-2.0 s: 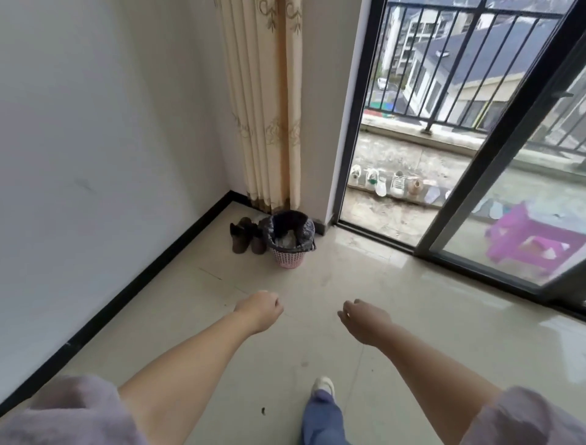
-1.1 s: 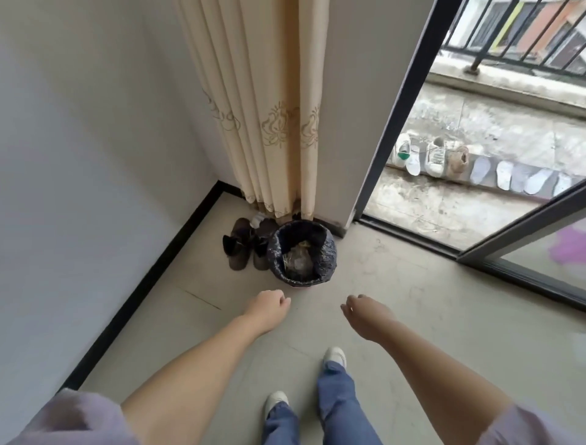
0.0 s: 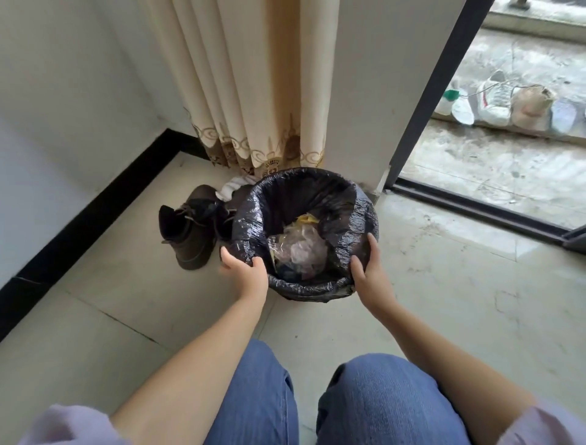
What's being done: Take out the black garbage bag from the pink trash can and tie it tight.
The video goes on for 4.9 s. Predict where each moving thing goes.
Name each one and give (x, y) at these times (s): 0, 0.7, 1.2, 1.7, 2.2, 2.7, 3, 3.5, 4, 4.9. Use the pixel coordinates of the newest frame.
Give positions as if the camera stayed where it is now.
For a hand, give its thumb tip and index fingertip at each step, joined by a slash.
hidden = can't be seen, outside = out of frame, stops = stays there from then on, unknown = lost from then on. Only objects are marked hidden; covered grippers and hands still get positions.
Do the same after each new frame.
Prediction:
black garbage bag: (303, 235) (303, 233) (298, 236) (297, 237) (297, 233) (295, 230) (298, 231) (298, 233) (285, 246) (286, 248)
left hand: (253, 259)/(225, 247) (266, 257)/(269, 272) (252, 266)/(284, 285) (280, 292)/(293, 295) (243, 283)/(252, 280) (203, 241)/(215, 230) (207, 209)/(211, 207) (221, 200)/(231, 184) (283, 185)/(297, 173) (268, 165)/(295, 175)
right hand: (352, 256)/(368, 234) (368, 263)/(362, 272) (352, 265)/(351, 273) (342, 277)/(329, 282) (370, 249)/(361, 254) (391, 216)/(391, 192) (395, 202)/(399, 188) (366, 219)/(358, 224) (275, 228)/(279, 197) (305, 220)/(296, 220)

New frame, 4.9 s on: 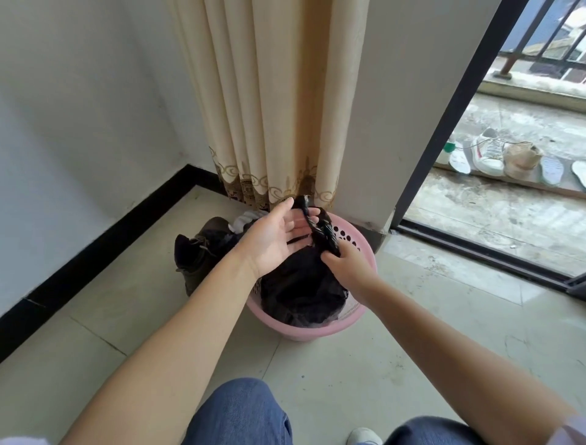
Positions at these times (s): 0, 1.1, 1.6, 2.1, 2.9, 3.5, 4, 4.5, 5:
black garbage bag: (304, 280) (308, 292) (324, 253) (478, 240) (396, 341) (418, 363) (430, 330) (432, 338) (426, 352)
left hand: (293, 202)/(317, 212) (299, 251)/(316, 251) (263, 294)/(262, 292) (282, 289)/(280, 291) (300, 283)/(290, 285) (433, 285)/(439, 304) (408, 243)/(410, 250) (433, 273)/(448, 276) (454, 312)/(461, 267)
right hand: (323, 253)/(314, 253) (323, 263)/(322, 273) (361, 196)/(353, 197) outside (437, 307)/(429, 313) (425, 327)/(425, 320) (529, 291)/(529, 289) (510, 277)/(489, 261) (466, 284)/(447, 307)

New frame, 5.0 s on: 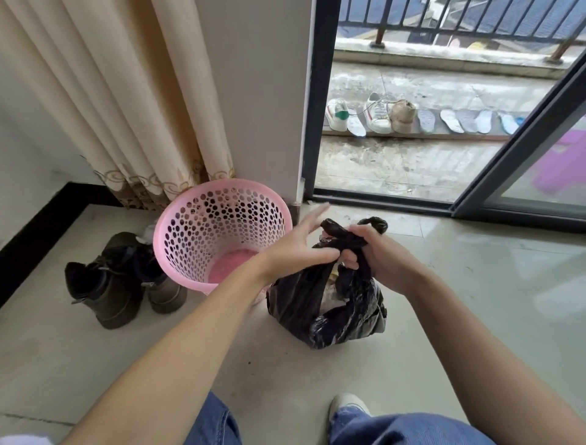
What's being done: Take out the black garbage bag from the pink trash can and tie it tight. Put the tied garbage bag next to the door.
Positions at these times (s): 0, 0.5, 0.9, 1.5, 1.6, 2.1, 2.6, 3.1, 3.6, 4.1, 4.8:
black garbage bag: (326, 295) (333, 313) (330, 319) (322, 323) (322, 323) (318, 331) (321, 330) (319, 318) (384, 218) hidden hidden
left hand: (340, 253)/(341, 212) (328, 263)/(339, 264) (319, 269)/(313, 279) (234, 322)/(230, 321) (231, 322)/(232, 322) (326, 286)/(339, 266) (325, 296)/(324, 294) (332, 276)/(319, 283) (387, 197)/(367, 208) unknown
right hand: (346, 226)/(333, 250) (348, 266)/(348, 273) (353, 259)/(340, 271) (430, 323)/(425, 317) (431, 321)/(431, 316) (326, 287)/(320, 279) (339, 301)/(349, 310) (357, 271)/(362, 277) (422, 202)/(430, 211) unknown

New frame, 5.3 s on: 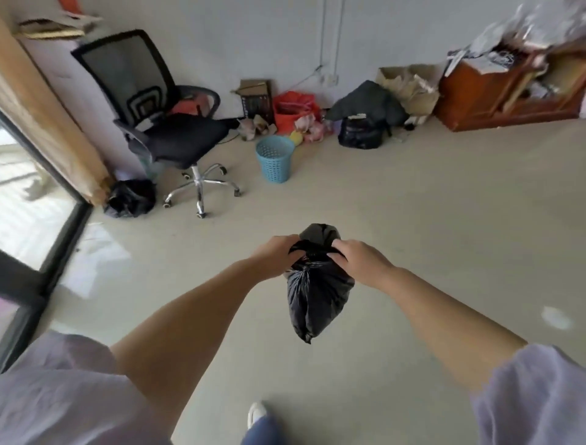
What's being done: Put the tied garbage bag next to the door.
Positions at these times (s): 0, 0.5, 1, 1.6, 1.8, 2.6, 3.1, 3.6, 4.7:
black garbage bag: (319, 284) (389, 217) (481, 178) (572, 138) outside outside outside outside outside
left hand: (302, 250)/(298, 252) (403, 181)/(398, 186) (496, 154)/(488, 155) outside/(582, 122) outside outside outside outside outside
right hand: (329, 251)/(341, 258) (425, 191)/(431, 197) (513, 165)/(519, 171) outside outside outside outside outside outside

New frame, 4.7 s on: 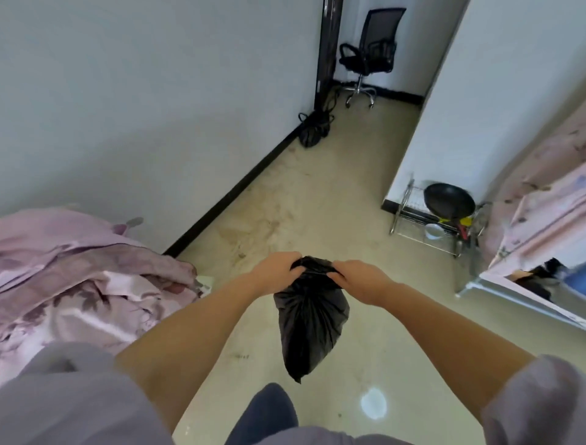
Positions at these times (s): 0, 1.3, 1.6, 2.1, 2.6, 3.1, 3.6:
black garbage bag: (310, 317) (338, 98) (330, 88) (321, 78) (310, 89) (300, 122) (298, 135)
left hand: (304, 265)/(295, 270) (331, 84)/(329, 87) (327, 73)/(324, 77) (314, 69)/(313, 74) (285, 72)/(285, 70) (274, 87)/(275, 79) (275, 85)/(276, 78)
right hand: (328, 270)/(333, 273) (342, 83)/(347, 89) (337, 73)/(341, 78) (322, 68)/(326, 72) (303, 84)/(307, 86) (296, 114)/(299, 116) (296, 127)/(299, 129)

